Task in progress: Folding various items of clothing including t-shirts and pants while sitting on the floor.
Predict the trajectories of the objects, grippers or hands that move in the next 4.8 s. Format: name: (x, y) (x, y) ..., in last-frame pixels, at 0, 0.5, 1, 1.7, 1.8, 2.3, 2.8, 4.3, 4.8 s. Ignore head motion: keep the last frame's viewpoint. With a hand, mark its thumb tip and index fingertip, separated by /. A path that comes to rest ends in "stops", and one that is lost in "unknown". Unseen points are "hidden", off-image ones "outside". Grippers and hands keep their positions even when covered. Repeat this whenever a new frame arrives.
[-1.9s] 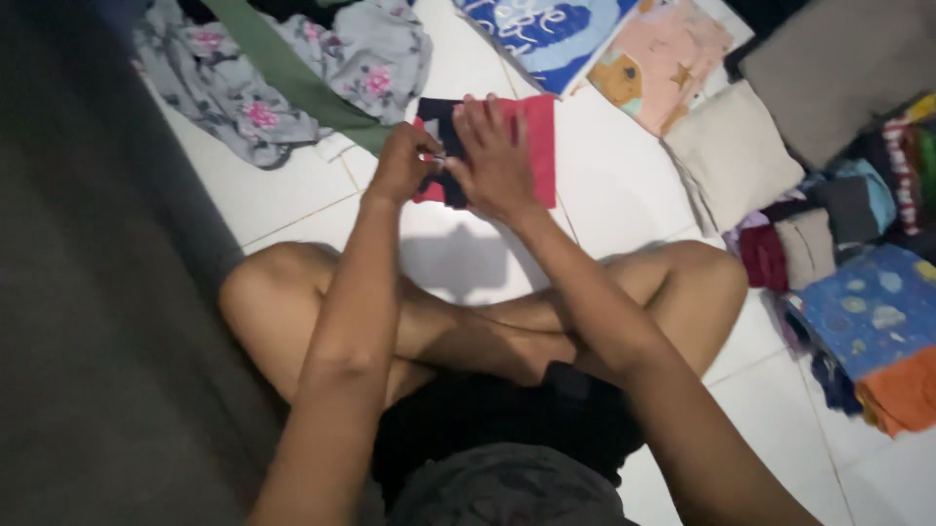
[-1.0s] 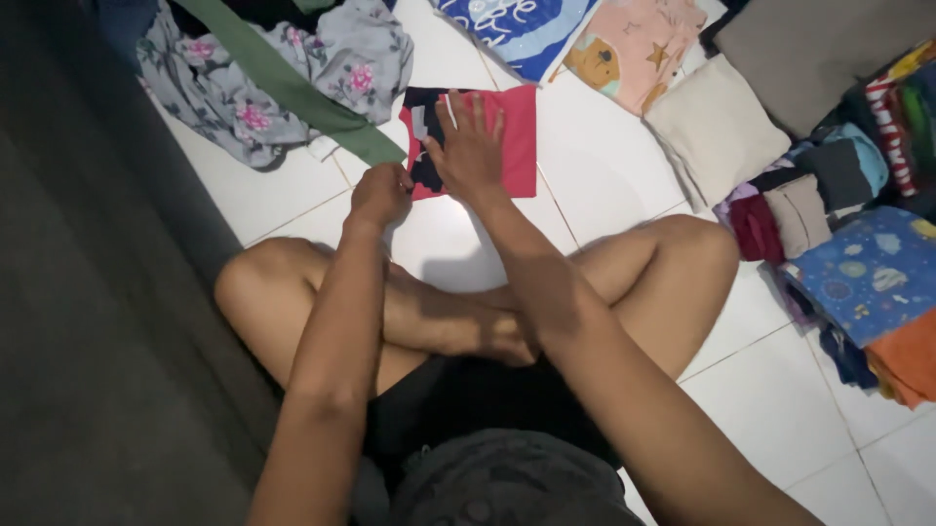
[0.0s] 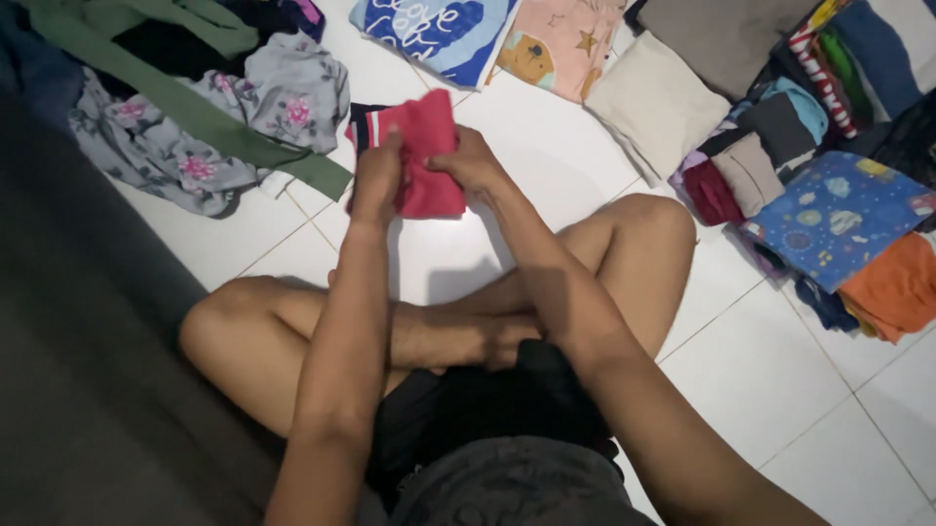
red t-shirt with crest logo: (415, 155) (450, 155) (439, 173) (658, 89) (773, 88) outside outside outside outside
left hand: (395, 130)/(405, 151) (354, 145)/(413, 155) (402, 164)/(408, 175) (674, 83)/(682, 68) (817, 55)/(795, 61) outside outside (514, 100)/(491, 53) (295, 105)/(261, 78)
right hand: (426, 161)/(430, 141) (438, 219)/(429, 210) (490, 167)/(507, 162) (754, 135)/(774, 121) (899, 134)/(923, 123) outside outside (542, 103)/(566, 34) (331, 94)/(316, 24)

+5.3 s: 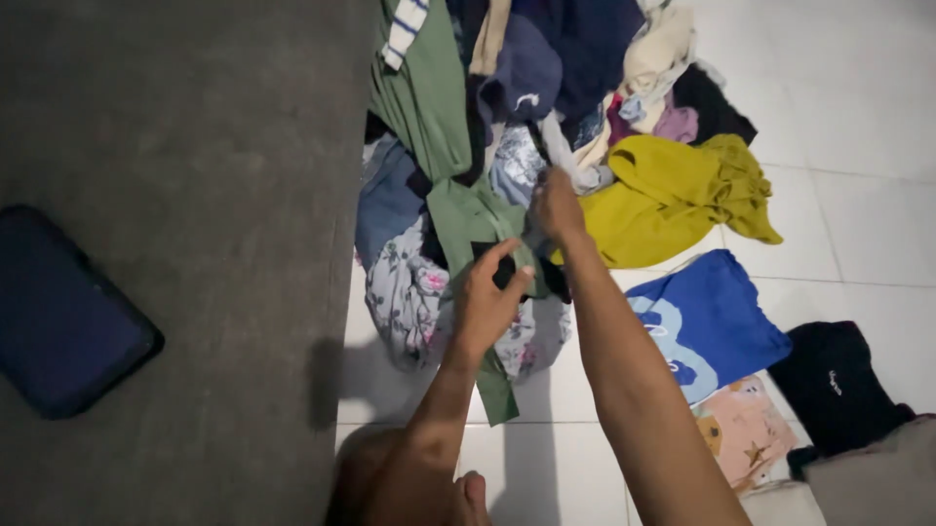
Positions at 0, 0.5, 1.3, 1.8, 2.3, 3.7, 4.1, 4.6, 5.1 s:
navy blue shorts with white logo: (519, 73) (519, 73) (519, 73) (504, 104) (502, 202) outside (667, 453) (662, 453) (662, 417)
blue and white patterned garment: (518, 168) (504, 193) (505, 244) stops
left hand: (525, 269)/(512, 241) (512, 282)/(503, 262) (505, 303)/(489, 282) (506, 315)/(485, 292) (489, 334)/(485, 311) (691, 510)/(677, 464) (679, 435)/(687, 421) (691, 420)/(697, 418) (664, 382)/(678, 375)
right hand: (537, 192)/(546, 165) (522, 241)/(526, 236) (551, 278)/(554, 261) (484, 179)/(478, 146) (512, 297)/(515, 291) (695, 511)/(697, 495) (737, 502)/(752, 500) (763, 498)/(774, 501) (706, 473)/(724, 474)

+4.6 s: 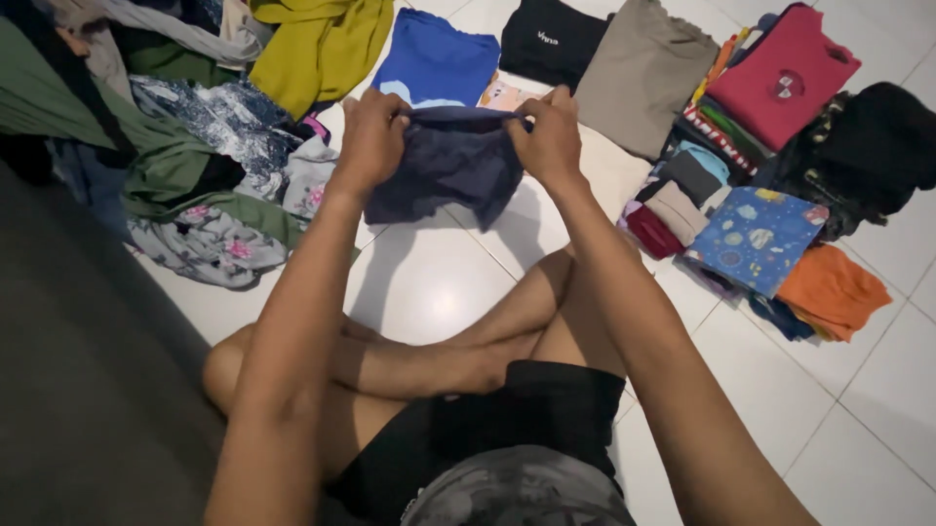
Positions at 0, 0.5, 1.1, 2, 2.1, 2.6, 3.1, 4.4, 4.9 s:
navy blue shorts with white logo: (446, 164) (443, 142) (435, 158) (409, 140) (408, 140) (414, 134) (417, 107) (426, 177) (435, 163)
left hand: (400, 112)/(404, 107) (390, 109)/(393, 93) (353, 108)/(353, 105) (325, 111)/(331, 100) (320, 114)/(331, 101) (311, 116)/(324, 106) (312, 86)/(313, 98) (345, 156)/(366, 133) (354, 160)/(349, 149)
right hand: (510, 122)/(519, 117) (493, 148)/(501, 137) (523, 142)/(520, 125) (499, 113)/(486, 95) (492, 110)/(483, 99) (509, 100)/(498, 83) (521, 49)/(539, 55) (553, 150)/(535, 148) (539, 131)/(521, 130)

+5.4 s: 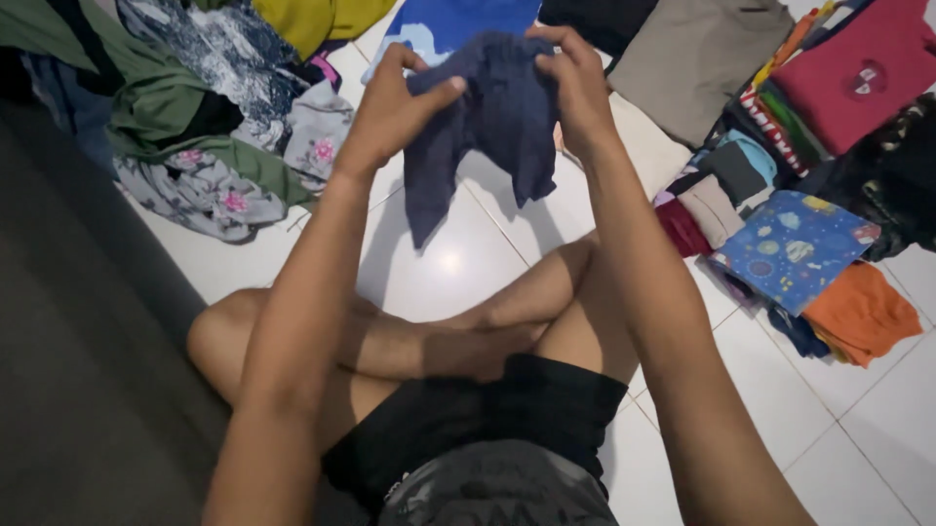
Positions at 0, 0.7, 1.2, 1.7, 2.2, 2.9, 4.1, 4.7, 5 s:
navy blue shorts with white logo: (486, 114) (460, 124) (469, 111) (455, 197) (445, 196) (448, 195) (443, 190) (433, 191) (434, 189)
left hand: (452, 87)/(426, 73) (447, 78)/(425, 90) (446, 106)/(432, 77) (406, 200)/(387, 174) (399, 210)/(370, 182) (438, 228)/(423, 189) (401, 208)/(374, 205) (389, 194)/(365, 196) (382, 190)/(370, 195)
right hand: (542, 63)/(529, 38) (472, 150)/(473, 98) (457, 217)/(459, 179) (514, 202)/(525, 201) (518, 176)/(526, 174) (472, 204)/(493, 170) (434, 223)/(440, 182) (491, 188)/(515, 173) (485, 191)/(506, 182)

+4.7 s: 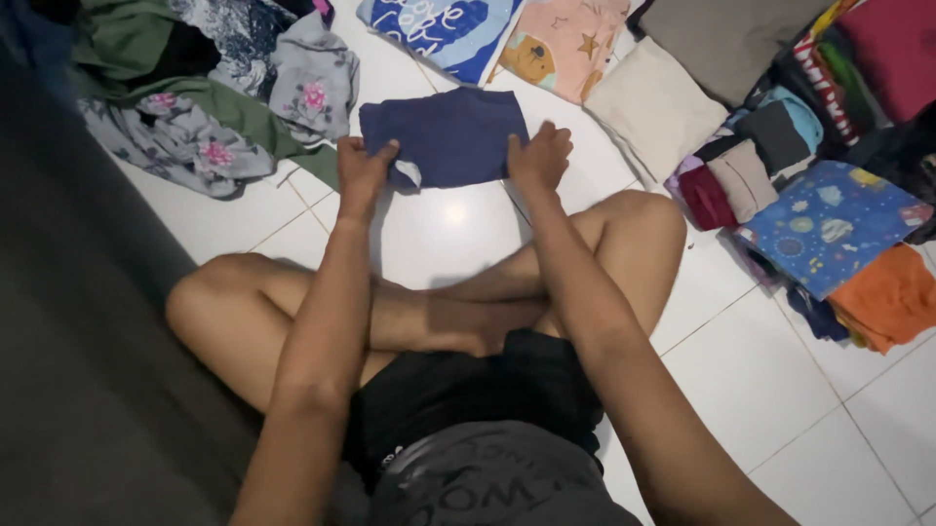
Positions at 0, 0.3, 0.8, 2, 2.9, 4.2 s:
navy blue shorts with white logo: (443, 140) (445, 138) (443, 139) (438, 122) (437, 133) outside
left hand: (394, 143)/(368, 144) (386, 138)/(373, 144) (384, 141)/(375, 145) (314, 115)/(387, 104) (408, 154)/(387, 134) outside
right hand: (509, 139)/(537, 122) (501, 142)/(526, 131) (499, 131)/(514, 135) (465, 121)/(473, 91) (464, 136)/(490, 121) outside

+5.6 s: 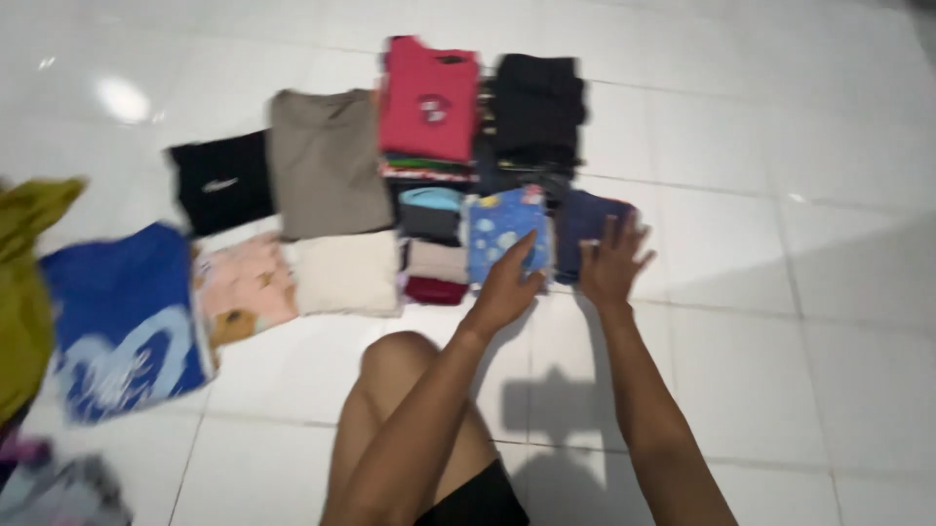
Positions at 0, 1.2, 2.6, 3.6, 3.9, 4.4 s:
navy blue shorts with white logo: (592, 234) hidden hidden hidden hidden (499, 384)
left hand: (543, 273)/(534, 230) outside outside outside outside outside
right hand: (583, 242)/(612, 215) outside outside (175, 495)/(177, 500) (47, 499)/(31, 516) outside

